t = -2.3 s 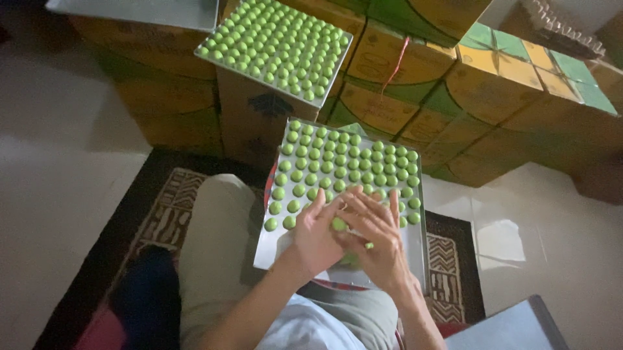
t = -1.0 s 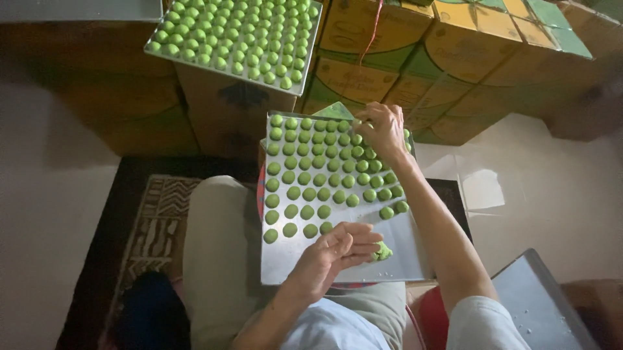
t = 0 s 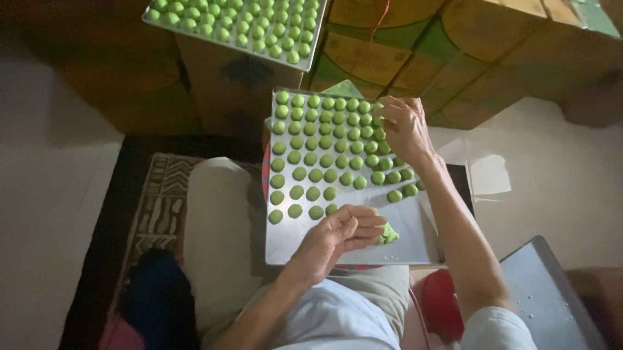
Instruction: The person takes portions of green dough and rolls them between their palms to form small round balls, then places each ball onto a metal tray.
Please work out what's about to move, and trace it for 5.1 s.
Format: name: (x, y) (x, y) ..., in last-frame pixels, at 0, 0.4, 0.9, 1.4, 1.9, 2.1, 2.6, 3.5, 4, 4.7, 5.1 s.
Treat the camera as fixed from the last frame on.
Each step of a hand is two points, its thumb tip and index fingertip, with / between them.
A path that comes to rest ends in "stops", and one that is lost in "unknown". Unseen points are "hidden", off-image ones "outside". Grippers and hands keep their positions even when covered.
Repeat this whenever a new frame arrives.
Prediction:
green dough ball: (352, 105) (352, 105) (352, 105) (352, 105) (352, 105) (352, 105) (352, 105) (352, 105) (352, 105) (359, 103) (357, 137)
left hand: (357, 217)/(375, 214) (353, 216)/(370, 209) (353, 214)/(368, 207) (351, 215)/(367, 208) (350, 214)/(367, 208) (350, 215)/(364, 208) (349, 214)/(364, 206) (346, 215)/(361, 208) (344, 214)/(359, 207) (353, 218)/(366, 212) (344, 190)/(341, 178)
right hand: (392, 124)/(374, 115) (374, 164)/(375, 154) (370, 189)/(372, 171) (367, 165)/(364, 150) (372, 155)/(372, 144) (364, 152)/(367, 138) (365, 140)/(369, 129) (363, 123)/(364, 112) (361, 126)/(363, 118) (350, 102)/(353, 95) (349, 196)/(343, 184)

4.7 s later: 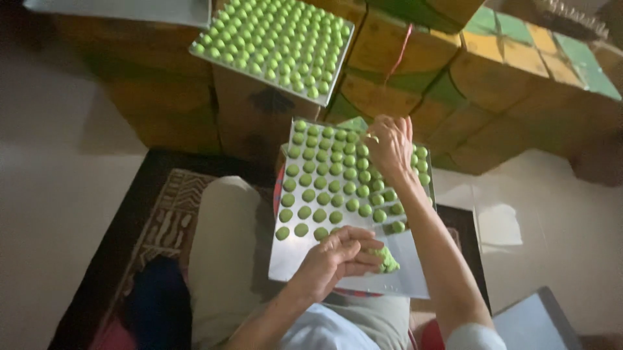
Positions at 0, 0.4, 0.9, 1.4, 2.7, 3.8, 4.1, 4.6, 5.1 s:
green dough ball: (373, 139) (368, 168) (360, 219) (363, 220) (358, 224) (354, 228) (357, 224) (353, 227) hidden
left hand: (360, 242)/(373, 238) (353, 216)/(351, 205) (359, 222)/(361, 220) (358, 220)/(364, 209) (360, 224)/(360, 216) (349, 214)/(373, 221) (349, 213)/(372, 212) (348, 212)/(363, 228) (314, 195)/(355, 188)
right hand: (364, 137)/(367, 132) (358, 220)/(353, 209) (362, 228)/(361, 225) (363, 220)/(367, 208) (364, 223)/(359, 220) (371, 234)/(359, 218) (367, 232)/(364, 210) (360, 233)/(356, 216) (341, 244)/(334, 221)

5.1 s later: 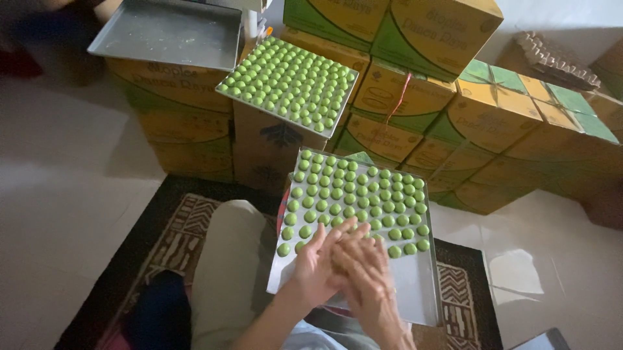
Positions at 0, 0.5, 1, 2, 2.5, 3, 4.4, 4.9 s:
green dough ball: hidden hidden hidden hidden (355, 243) (355, 244) (321, 264) (347, 239)
left hand: (318, 222)/(357, 218) (312, 223)/(358, 218) (301, 216)/(344, 209) (306, 215)/(343, 212) (343, 230)/(369, 228) (351, 237)/(352, 260) (305, 216)/(339, 210) (341, 225)/(361, 230)
right hand: (342, 271)/(335, 247) (317, 317)/(305, 263) (343, 280)/(323, 251) (342, 296)/(317, 266) (348, 255)/(356, 236) (341, 263)/(356, 232) (342, 306)/(314, 275) (342, 253)/(349, 229)

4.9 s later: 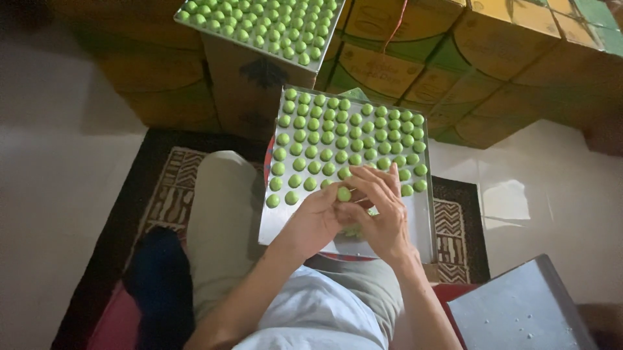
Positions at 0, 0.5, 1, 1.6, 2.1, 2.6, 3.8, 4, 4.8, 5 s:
green dough ball: (344, 194) (379, 139) (363, 107) (359, 108) (359, 109) (355, 103) stops
left hand: (336, 177)/(359, 181) (341, 193)/(366, 190) (358, 218)/(374, 221) (357, 214)/(372, 213) stops
right hand: (339, 206)/(346, 180) (374, 151)/(381, 133) (358, 113)/(364, 103) (372, 114)/(361, 107) (379, 114)/(364, 109) (380, 110)/(363, 102) (356, 186)/(355, 178) (350, 182)/(351, 166) (355, 169)/(358, 153) (354, 171)/(357, 155)

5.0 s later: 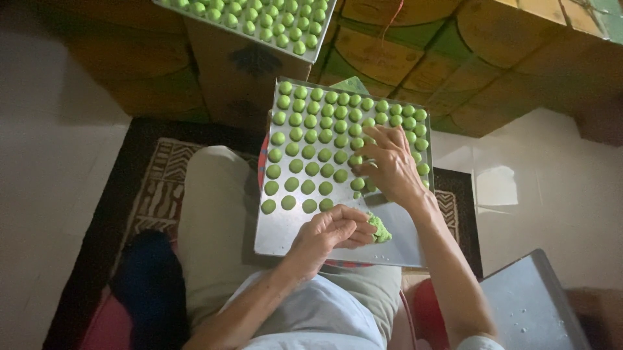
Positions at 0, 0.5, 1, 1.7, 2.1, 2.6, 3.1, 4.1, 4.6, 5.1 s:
left hand: (356, 225)/(369, 220) (356, 224)/(369, 225) (357, 221)/(368, 221) (357, 222)/(368, 222) (356, 223)/(369, 223) (356, 224)/(368, 223) (356, 225)/(367, 224) (312, 188)/(322, 180) (338, 202)/(346, 193) (348, 211)/(357, 199)
right hand: (353, 172)/(356, 154) (357, 151)/(364, 133) (354, 149)/(355, 144) (355, 135)/(356, 130) (363, 117)/(355, 112) (352, 116)/(357, 111) (379, 111)/(361, 105) (356, 193)/(357, 189) (374, 216)/(370, 213) (367, 225)/(362, 220)

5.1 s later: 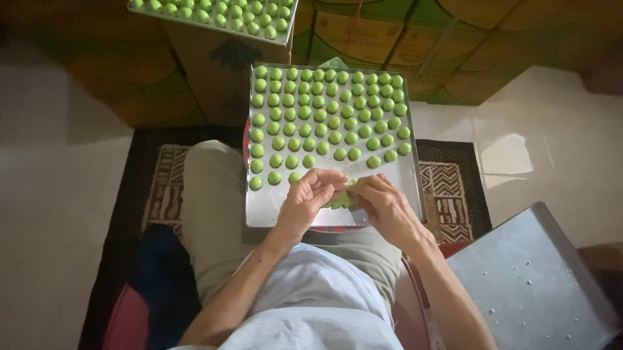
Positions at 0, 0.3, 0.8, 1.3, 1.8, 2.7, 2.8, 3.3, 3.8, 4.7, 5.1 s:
left hand: (334, 186)/(342, 174) (345, 154)/(353, 145) (348, 167)/(358, 163) (351, 169)/(364, 163) (370, 186)/(373, 162) (365, 189)/(373, 163) (359, 178)/(372, 159) (362, 175)/(363, 170) (356, 172)/(361, 163) (365, 177)/(376, 172) (362, 181)/(370, 175)
right hand: (357, 200)/(351, 195) (361, 190)/(352, 185) (369, 204)/(353, 193) (376, 186)/(369, 174) (376, 182)/(371, 173) (372, 180)/(377, 166) (372, 178)/(379, 165) (360, 188)/(357, 170) (360, 183)/(359, 170) (368, 182)/(364, 179) (367, 184)/(367, 177)

